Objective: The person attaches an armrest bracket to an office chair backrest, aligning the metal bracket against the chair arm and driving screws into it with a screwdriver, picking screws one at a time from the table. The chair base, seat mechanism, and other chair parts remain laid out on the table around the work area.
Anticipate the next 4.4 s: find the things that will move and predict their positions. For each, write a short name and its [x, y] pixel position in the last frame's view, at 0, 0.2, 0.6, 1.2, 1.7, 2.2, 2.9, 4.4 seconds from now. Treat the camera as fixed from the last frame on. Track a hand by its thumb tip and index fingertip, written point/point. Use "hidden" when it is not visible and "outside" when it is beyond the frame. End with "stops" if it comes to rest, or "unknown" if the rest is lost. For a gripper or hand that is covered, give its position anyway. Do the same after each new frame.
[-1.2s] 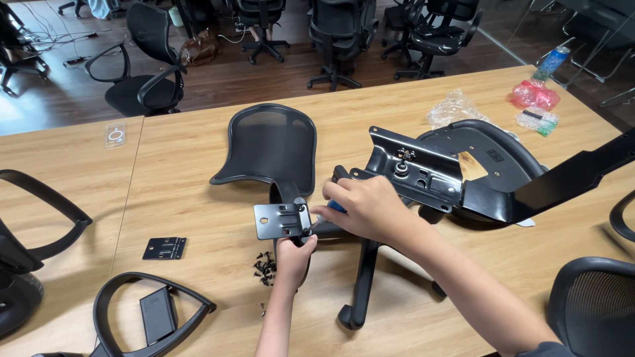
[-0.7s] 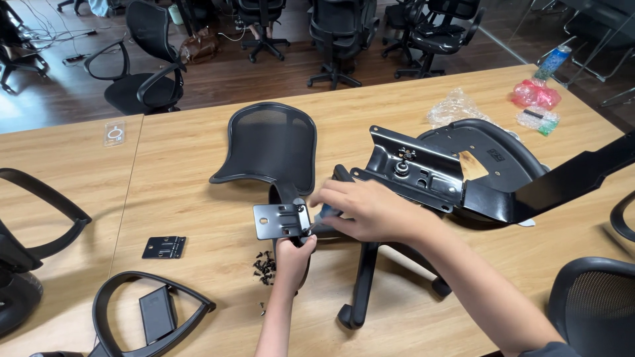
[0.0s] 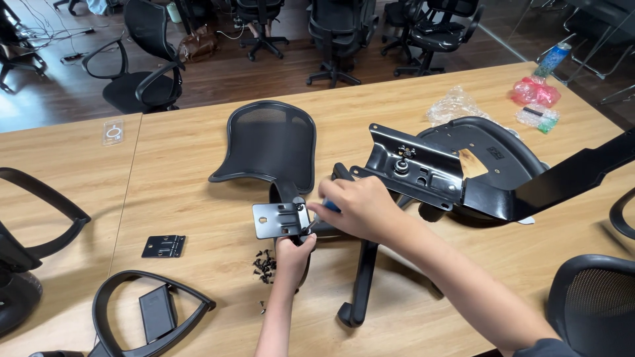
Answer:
blue-handled screwdriver: [326, 209] [324, 211] [323, 209] [325, 210] [335, 205] [326, 205] [321, 202] [337, 220]
black plastic loop armrest: [290, 201] [291, 202] [291, 201] [289, 201] [301, 200] [294, 202] [295, 200] [304, 204]
right hand: [315, 215]/[322, 203] [314, 224]/[312, 199] [317, 221]/[314, 202] [315, 222]/[324, 201] [312, 208]/[333, 227] [308, 213]/[312, 216] [315, 188]/[319, 202] [353, 193]/[337, 220]

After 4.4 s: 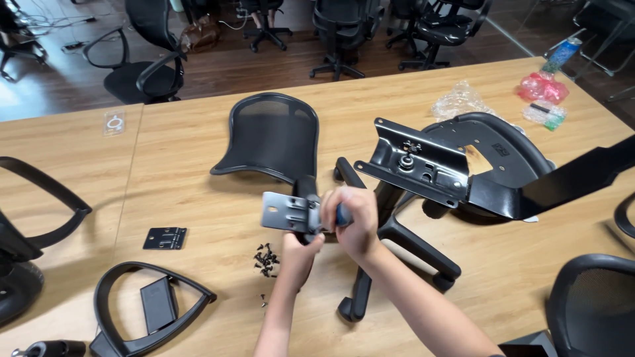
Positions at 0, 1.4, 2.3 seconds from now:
black metal bracket plate: [289, 212] [279, 221] [280, 213]
black plastic loop armrest: [305, 198] [275, 196] [274, 193]
left hand: [322, 236]/[315, 228] [319, 224]/[313, 221] [316, 221]/[311, 219]
right hand: [355, 188]/[339, 216] [340, 201]/[332, 221] [345, 198]/[341, 217]

